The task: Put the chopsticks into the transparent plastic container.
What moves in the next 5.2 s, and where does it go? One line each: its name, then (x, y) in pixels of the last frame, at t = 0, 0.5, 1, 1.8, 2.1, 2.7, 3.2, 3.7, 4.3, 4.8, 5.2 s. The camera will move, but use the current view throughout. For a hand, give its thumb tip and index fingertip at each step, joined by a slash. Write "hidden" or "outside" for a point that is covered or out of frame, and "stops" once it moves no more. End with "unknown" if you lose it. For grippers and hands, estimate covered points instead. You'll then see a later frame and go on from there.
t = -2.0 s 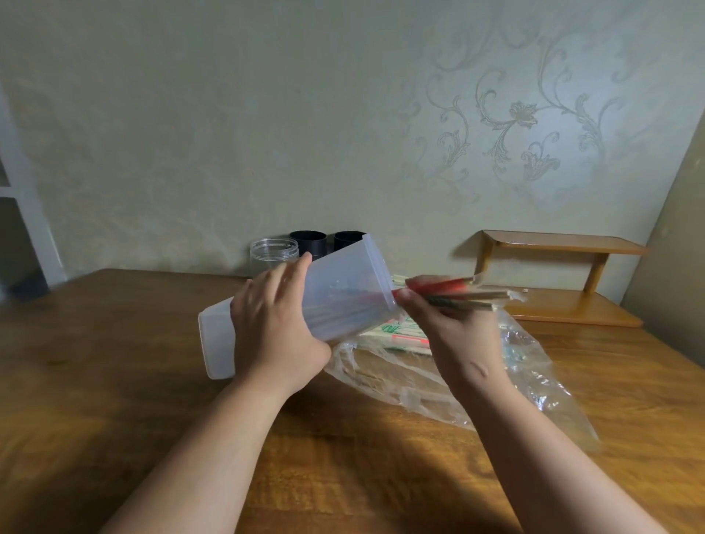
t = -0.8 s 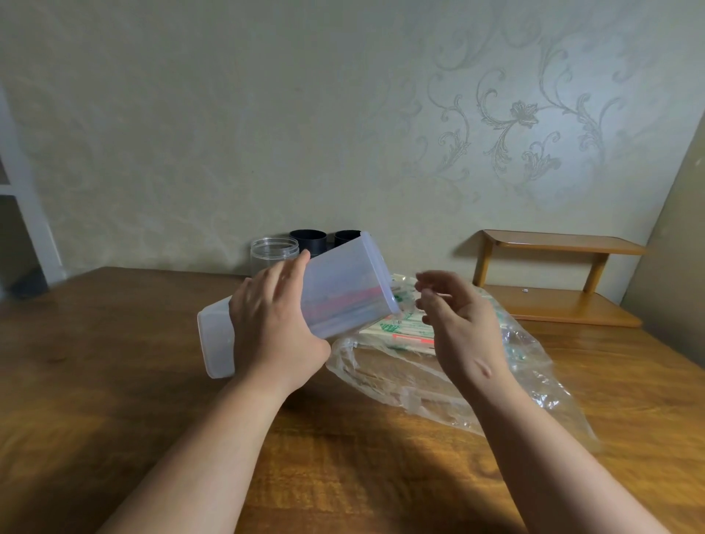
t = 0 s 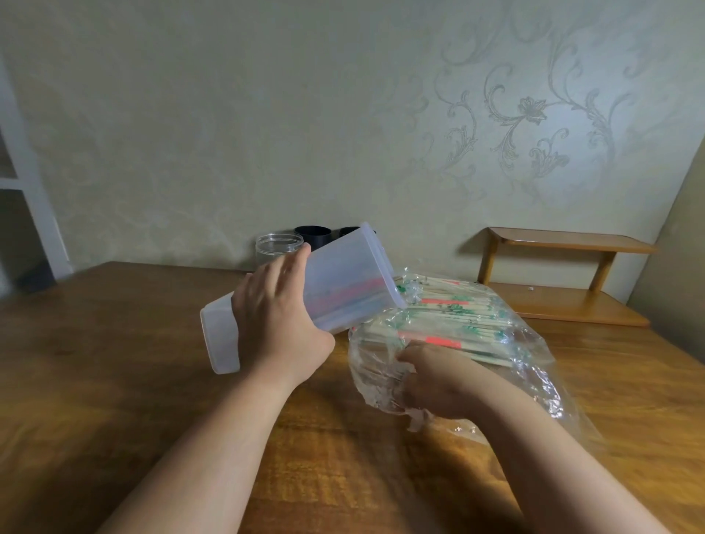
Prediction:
bunch of wrapped chopsticks: hidden (444, 358) (448, 364) (447, 366) (455, 374) (485, 354) (488, 292) (470, 271) (455, 275) (404, 293) (381, 298)
right hand: (410, 378)/(394, 363) (417, 357)/(409, 342) (424, 360)/(404, 347) (409, 361)/(401, 354) (415, 365)/(399, 362) (407, 334)/(422, 335) (441, 296)/(453, 299) (452, 264)/(459, 271) (454, 253)/(441, 269) (436, 275)/(442, 277) (430, 273)/(424, 279)

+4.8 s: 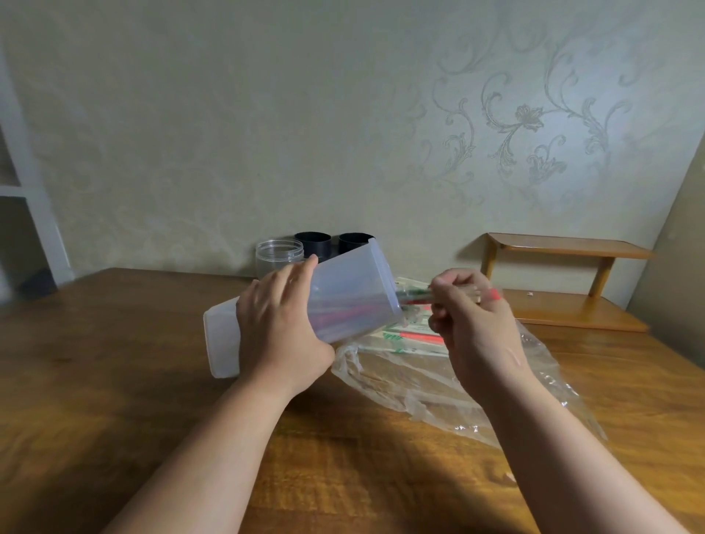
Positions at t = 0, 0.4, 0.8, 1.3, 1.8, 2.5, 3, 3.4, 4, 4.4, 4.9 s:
bunch of wrapped chopsticks: (402, 299) (380, 304) (346, 308) (336, 311) hidden hidden hidden hidden hidden hidden hidden
bunch of wrapped chopsticks: hidden hidden hidden hidden hidden hidden (443, 361) (444, 365) (452, 385) (459, 385) (482, 369)
right hand: (434, 281)/(440, 284) (428, 279)/(422, 286) (423, 285)/(422, 287) (432, 285)/(420, 278) (424, 333)/(417, 348) (404, 358)/(398, 335) (408, 362)/(409, 354) (400, 359)/(408, 356) (394, 370)/(413, 377) (417, 377)/(407, 374) (408, 341)/(414, 348)

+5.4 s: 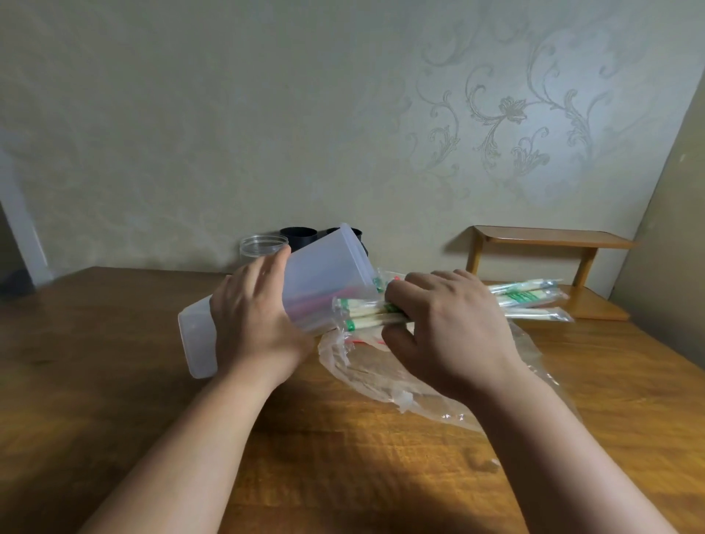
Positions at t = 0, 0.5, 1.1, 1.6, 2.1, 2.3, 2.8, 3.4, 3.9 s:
bunch of wrapped chopsticks: (452, 307) (438, 284) (448, 287) (391, 292) (349, 304) (348, 301) (330, 307) (316, 302) hidden
left hand: (305, 317)/(281, 242) (300, 327)/(283, 243) (300, 324)/(287, 244) (308, 335)/(294, 250) (306, 337)/(298, 253) (308, 338)/(298, 253) (306, 341)/(295, 248) (304, 330)/(285, 243) (304, 330)/(285, 244)
right hand: (395, 323)/(407, 321) (423, 279)/(426, 264) (439, 264)/(424, 272) (419, 279)/(425, 278) (407, 282)/(409, 283) (422, 278)/(417, 258) (399, 288)/(390, 285) (389, 317)/(386, 345) (399, 378)/(382, 379)

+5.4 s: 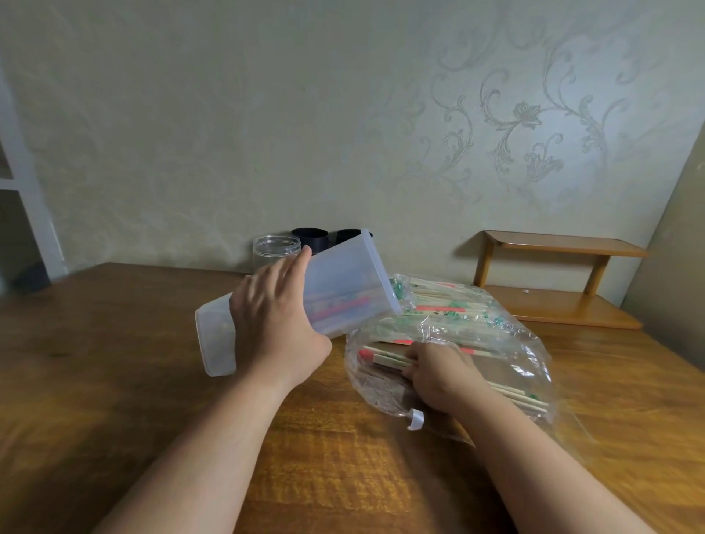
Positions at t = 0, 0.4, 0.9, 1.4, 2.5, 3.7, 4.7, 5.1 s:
bunch of wrapped chopsticks: (452, 379) (458, 383) (482, 346) (489, 299) (465, 278) (415, 288) (347, 298) (341, 302)
right hand: (409, 365)/(404, 360) (408, 359)/(404, 348) (416, 339)/(436, 341) (438, 287)/(452, 295) (447, 261)/(436, 250) (420, 278)/(439, 254) (419, 283)/(412, 272) (448, 286)/(436, 275)

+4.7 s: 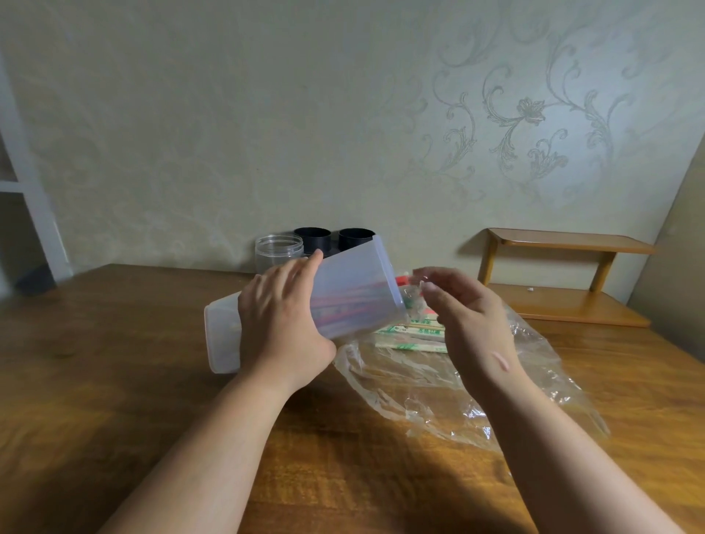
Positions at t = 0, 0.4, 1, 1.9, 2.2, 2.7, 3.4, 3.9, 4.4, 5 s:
bunch of wrapped chopsticks: hidden hidden hidden hidden (444, 355) (447, 362) (461, 371) (492, 313) (470, 287) (446, 280)
left hand: (325, 336)/(315, 250) (323, 335)/(313, 249) (321, 333)/(306, 247) (319, 330)/(304, 246) (319, 330)/(305, 246) (319, 331)/(305, 246) (320, 331)/(305, 246) (314, 325)/(294, 241) (312, 326)/(300, 243) (322, 333)/(310, 248)
right hand: (423, 281)/(415, 271) (452, 285)/(439, 274) (417, 336)/(411, 360) (407, 358)/(407, 352) (412, 357)/(414, 353) (409, 360)/(403, 343) (411, 358)/(417, 363) (424, 314)/(445, 316) (455, 278)/(443, 261) (432, 270)/(432, 258)

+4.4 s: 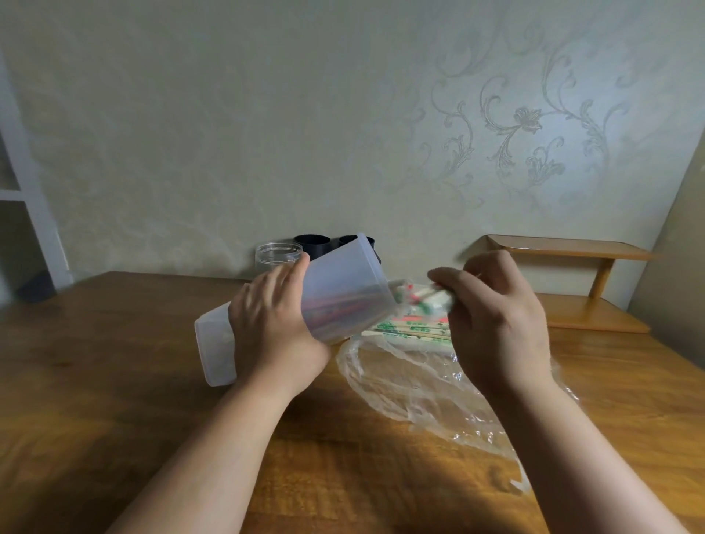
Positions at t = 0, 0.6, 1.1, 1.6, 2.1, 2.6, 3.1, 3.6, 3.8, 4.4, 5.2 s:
tall translucent plastic container: (297, 308) (309, 308) (312, 309) (311, 310) (305, 308) stops
bunch of wrapped chopsticks: (468, 295) (444, 289) (388, 300) (369, 303) (357, 300) hidden hidden hidden hidden hidden hidden
left hand: (312, 334)/(300, 251) (322, 341)/(309, 256) (328, 346)/(317, 259) (326, 346)/(317, 260) (322, 342)/(308, 257) (315, 339)/(300, 252) stops
right hand: (454, 287)/(442, 269) (431, 279)/(431, 267) (461, 275)/(477, 268) (456, 281)/(456, 276) (443, 305)/(431, 315) (409, 371)/(393, 387) (411, 359)/(410, 350) (420, 364)/(418, 354) (423, 362)/(420, 354) (428, 364)/(411, 355) (403, 358)/(414, 359)

